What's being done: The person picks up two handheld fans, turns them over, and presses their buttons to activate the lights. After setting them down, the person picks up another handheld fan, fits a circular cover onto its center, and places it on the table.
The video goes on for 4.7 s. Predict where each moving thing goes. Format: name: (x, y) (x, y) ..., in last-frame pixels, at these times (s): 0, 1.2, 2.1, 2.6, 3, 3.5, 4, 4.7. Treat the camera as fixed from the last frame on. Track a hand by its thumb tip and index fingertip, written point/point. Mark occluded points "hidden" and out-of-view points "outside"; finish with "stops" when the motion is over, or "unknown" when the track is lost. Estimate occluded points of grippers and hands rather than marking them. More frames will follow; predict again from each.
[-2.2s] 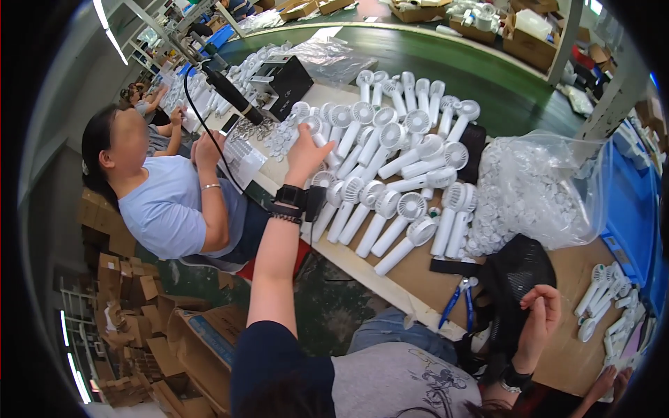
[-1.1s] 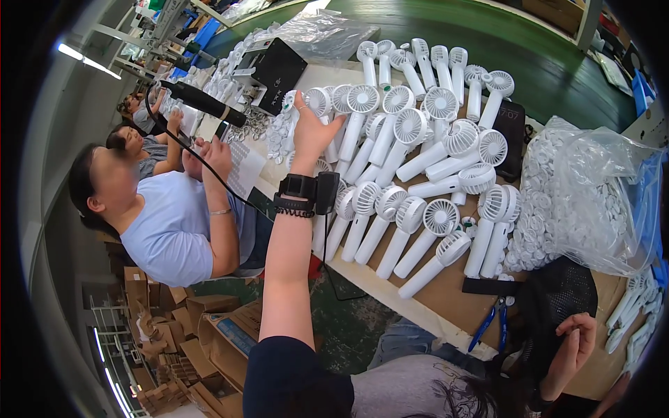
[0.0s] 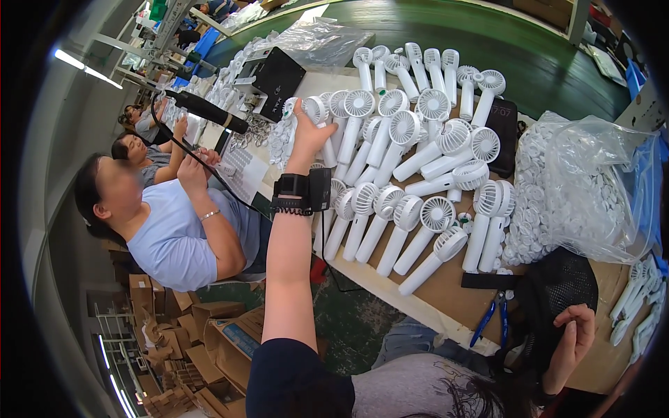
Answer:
white handheld fan: hidden hidden (630, 289) (630, 289) (630, 289) (631, 290) (611, 369) (564, 349)
white handheld fan: hidden hidden (639, 288) (639, 288) (639, 288) (638, 277) (616, 369) (589, 357)
white handheld fan: (320, 122) (324, 101) (327, 134) stops
left hand: (336, 124)/(298, 101) (343, 98)/(302, 83) (319, 131)/(307, 106) (394, 219)/(407, 205) (453, 272)/(471, 263) (461, 292)/(478, 282) (555, 335)/(580, 303) (542, 311)/(558, 291)
right hand: (571, 321)/(570, 310) (567, 316)/(567, 305) (581, 333)/(586, 323) (610, 325)/(614, 317) (622, 292)/(630, 291) (626, 274)/(629, 274) (622, 339)/(594, 345) (594, 330)/(570, 313)

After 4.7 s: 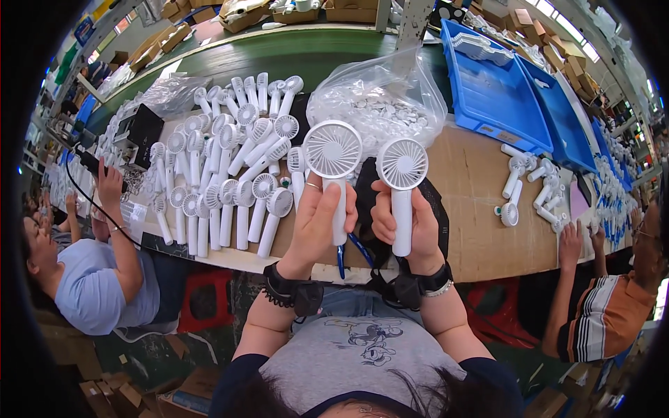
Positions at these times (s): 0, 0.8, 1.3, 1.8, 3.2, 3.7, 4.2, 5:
white handheld fan: (336, 176) (337, 187) (339, 188) hidden (322, 192) hidden hidden (330, 201)
white handheld fan: (401, 188) (392, 197) (396, 198) (391, 196) (382, 198) (380, 202) stops
left hand: (332, 184)/(347, 171) (342, 204)/(345, 170) (342, 205)/(346, 171) unknown
right hand: (419, 187)/(377, 185) (402, 206)/(368, 186) (402, 207)/(372, 181) (397, 206)/(368, 182) (391, 205)/(362, 188) (389, 210)/(361, 191) stops

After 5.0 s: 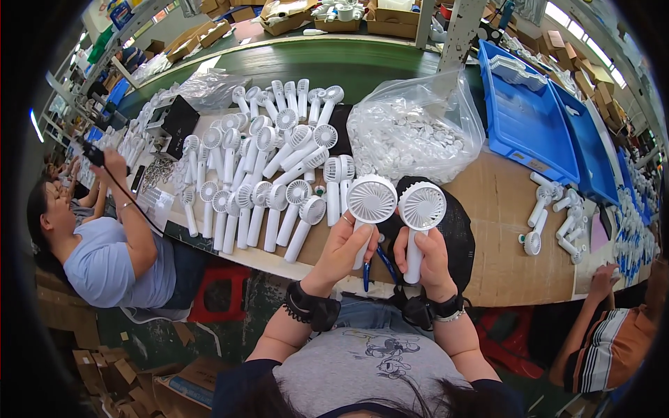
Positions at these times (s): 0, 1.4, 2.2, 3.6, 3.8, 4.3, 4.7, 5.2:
white handheld fan: (368, 215) (365, 219) (363, 217) (356, 211) (353, 209) (357, 211) (357, 211) (358, 220)
left hand: (368, 228)/(377, 210) (366, 230)/(375, 215) (364, 229)/(372, 215) (359, 221)/(370, 209) (356, 219)/(367, 207) (361, 222)/(371, 208) (362, 223)/(370, 208) (373, 233)/(373, 228)
right hand: (420, 232)/(396, 212) (413, 237)/(392, 220) (415, 237)/(393, 215) (409, 237)/(400, 224) (418, 233)/(402, 223) (417, 233)/(399, 222) (414, 237)/(401, 218) (408, 230)/(402, 196)

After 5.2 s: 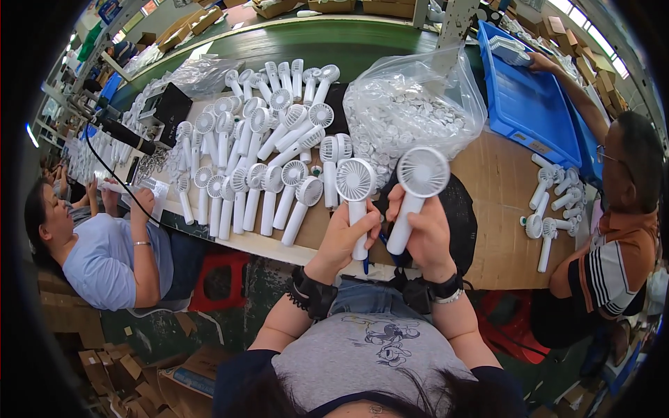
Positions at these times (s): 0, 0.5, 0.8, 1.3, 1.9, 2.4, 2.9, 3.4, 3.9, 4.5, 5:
white handheld fan: (356, 200) (368, 205) (365, 214) (369, 222) (347, 198) (361, 198) (346, 180) (336, 180) (235, 53) (237, 76) (230, 81)
white handheld fan: (416, 192) (440, 199) (442, 200) (453, 195) (447, 201) (437, 197) (404, 189) (364, 178) (250, 46) (251, 76) (244, 77)
left hand: (372, 213)/(372, 208) (402, 249)/(386, 210) (400, 246)/(387, 210) (404, 243)/(394, 217) (383, 230)/(373, 208) (346, 207)/(347, 176) (364, 203)/(357, 179) (366, 212)/(345, 173) (256, 61)/(251, 59) (257, 84)/(244, 83) (251, 88)/(229, 81)
right hand: (409, 209)/(401, 173) (448, 204)/(432, 158) (431, 190)/(417, 181) (432, 184)/(423, 211) (424, 198)/(419, 222) (415, 201)/(415, 214) (392, 200)/(389, 193) (355, 193)/(360, 163) (440, 187)/(435, 147) (545, 218)/(547, 209) (534, 241)/(550, 232)

